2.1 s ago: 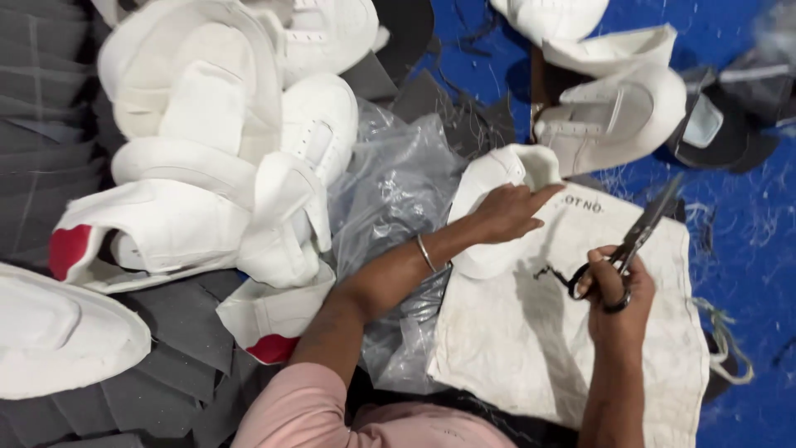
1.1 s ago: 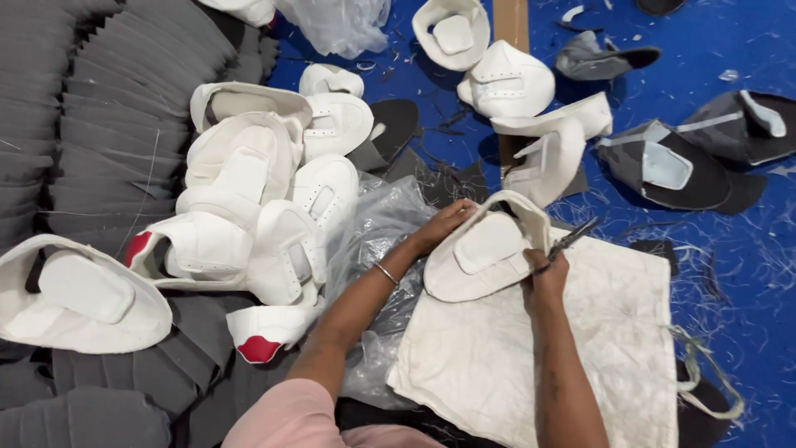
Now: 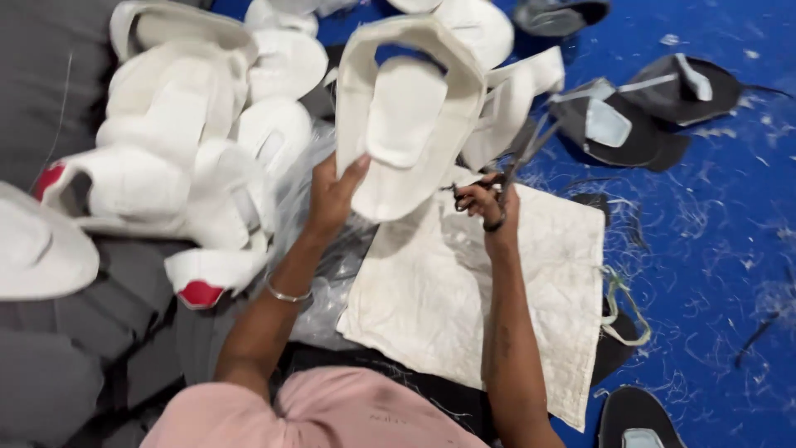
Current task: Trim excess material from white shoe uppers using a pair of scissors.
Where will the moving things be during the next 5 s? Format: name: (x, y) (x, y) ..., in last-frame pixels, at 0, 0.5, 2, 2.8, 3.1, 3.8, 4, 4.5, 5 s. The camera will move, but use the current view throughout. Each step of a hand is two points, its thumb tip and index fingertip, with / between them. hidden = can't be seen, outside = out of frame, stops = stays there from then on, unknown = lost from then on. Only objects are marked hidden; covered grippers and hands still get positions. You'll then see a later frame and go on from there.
black-handled metal scissors: (510, 174) (488, 185) (456, 194) (402, 219) (402, 227) (383, 230) (383, 231) (447, 199) (455, 199)
white shoe upper: (405, 115) (430, 185) (386, 184) (395, 202) stops
left hand: (367, 164)/(373, 156) (401, 216)/(404, 192) (356, 215)/(354, 208) (363, 186)/(355, 190) (349, 180)/(342, 189) (355, 192)/(345, 199) (332, 180)/(336, 182) (363, 196)/(344, 172) (361, 184)/(345, 161)
right hand: (477, 189)/(480, 185) (463, 202)/(462, 193) (435, 219)/(446, 209) (394, 241)/(409, 244) (411, 232)/(399, 248) (402, 226)/(375, 254) (382, 240)/(379, 252) (430, 209)/(432, 212) (442, 206)/(442, 209)

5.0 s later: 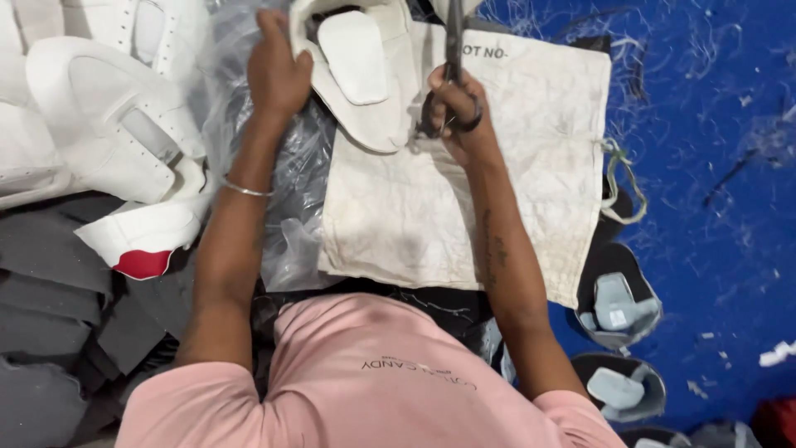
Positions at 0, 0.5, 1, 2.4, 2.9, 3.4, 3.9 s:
black-handled metal scissors: (453, 68) (555, 202) (593, 224) (761, 268) (568, 178) (566, 191) (623, 268)
white shoe upper: (356, 65) (450, 190) (466, 194) (454, 202) (449, 135) (456, 154) (466, 153)
white sack printed LOT NO: (466, 162) (466, 162) (466, 162) (466, 162) (466, 162) (466, 162) (505, 193)
left hand: (306, 50)/(271, 15) (405, 180)/(400, 130) (441, 169)/(419, 122) (418, 174)/(419, 143) (402, 122)/(401, 99) (418, 133)/(422, 112) (418, 134)/(422, 116)
right hand: (436, 83)/(435, 85) (529, 204)/(534, 203) (571, 245)/(589, 232) (695, 237)/(718, 238) (547, 177)/(544, 174) (540, 195)/(541, 190) (593, 263)/(614, 268)

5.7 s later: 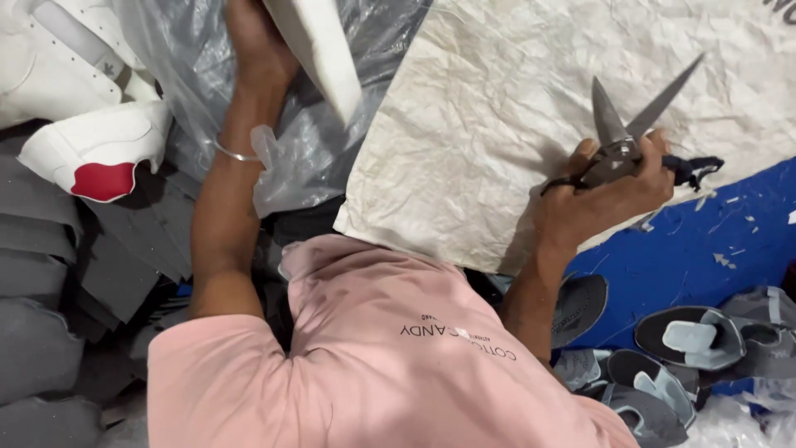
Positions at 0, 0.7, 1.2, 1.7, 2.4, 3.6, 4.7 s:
black-handled metal scissors: (618, 152) (605, 112) outside outside outside outside (437, 35)
white shoe upper: (317, 44) (394, 35) outside outside outside outside outside
left hand: outside (310, 17)/outside outside outside outside outside outside
right hand: (598, 144)/(643, 142) (574, 139)/(624, 120) outside outside outside outside (481, 40)/(422, 62)

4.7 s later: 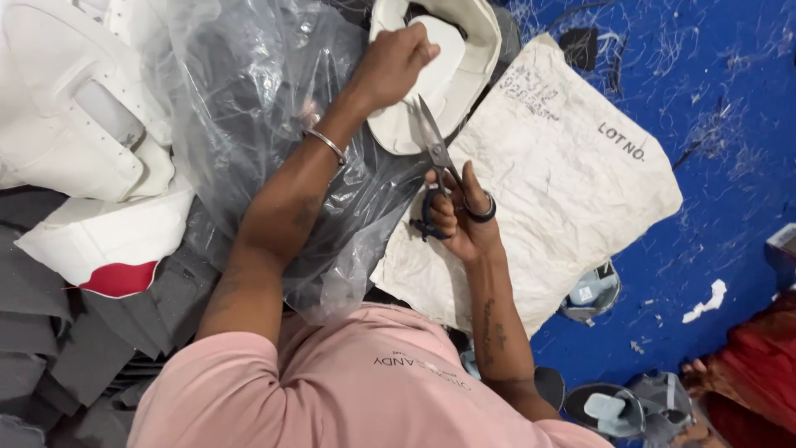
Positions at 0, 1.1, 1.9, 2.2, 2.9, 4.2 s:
black-handled metal scissors: (442, 159) (496, 194) (601, 155) (587, 152) (561, 109) (505, 91)
white shoe upper: (435, 68) (429, 26) (457, 165) (456, 148) (416, 33) hidden
left hand: (439, 47)/(416, 52) outside (433, 90)/(437, 94) (426, 49)/(454, 66) outside unknown
right hand: (472, 167)/(430, 175) (502, 207)/(476, 191) (553, 181)/(575, 146) (561, 155)/(568, 135) (520, 125)/(528, 100) (486, 85)/(478, 85)

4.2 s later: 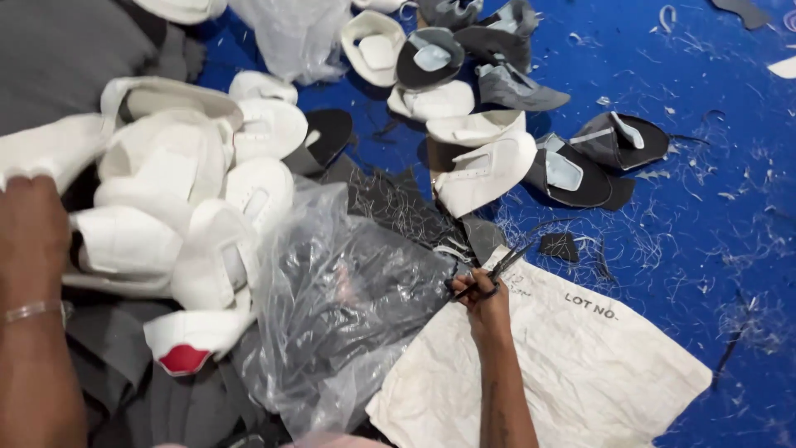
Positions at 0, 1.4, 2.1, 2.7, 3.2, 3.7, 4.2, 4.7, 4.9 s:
black-handled metal scissors: (494, 273) (487, 271) (489, 267) (489, 265) (488, 265) (406, 312) (389, 310) (394, 319) (392, 299)
white shoe upper: (485, 172) (442, 148) (402, 298) (539, 229) (332, 244) (333, 220) (328, 241) (312, 242) (338, 271)
right hand: (478, 269)/(475, 271) (472, 267)/(469, 268) (469, 265)/(465, 268) (480, 269)/(465, 264) (485, 272)/(477, 270) (417, 340)/(393, 328) (376, 328)/(385, 307) (388, 332)/(382, 328) (387, 319)/(380, 316)

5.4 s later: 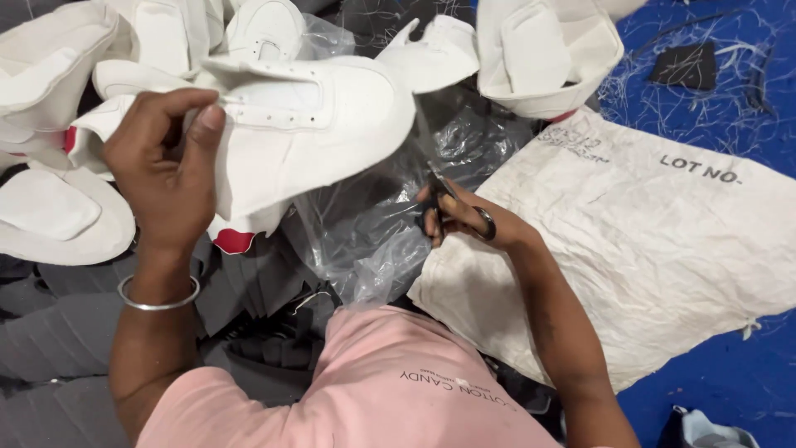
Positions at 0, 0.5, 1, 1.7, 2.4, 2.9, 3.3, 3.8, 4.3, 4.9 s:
black-handled metal scissors: (439, 183) (494, 131) (513, 139) (499, 136) (501, 143) (489, 150) (492, 144) (495, 137) (531, 127) (557, 150)
white shoe upper: (298, 124) (334, 185) (409, 217) (402, 183) (384, 187) (402, 194) (411, 224) (407, 197) (411, 175) (472, 132)
left hand: (218, 111)/(211, 103) (319, 191)/(332, 188) (380, 173)/(380, 145) (628, 348)/(731, 270) (399, 172)/(425, 129) (703, 383)/(780, 305) (643, 297)/(704, 208) (399, 183)/(398, 137) (408, 244)/(416, 195) (419, 70)/(438, 77)
right hand: (445, 199)/(420, 199) (475, 171)/(463, 154) (490, 165)/(484, 151) (478, 160)/(476, 147) (475, 170)/(476, 156) (469, 181)/(471, 166) (480, 177)/(482, 164) (472, 173)/(475, 152) (496, 166)/(497, 138) (539, 146)/(518, 115)

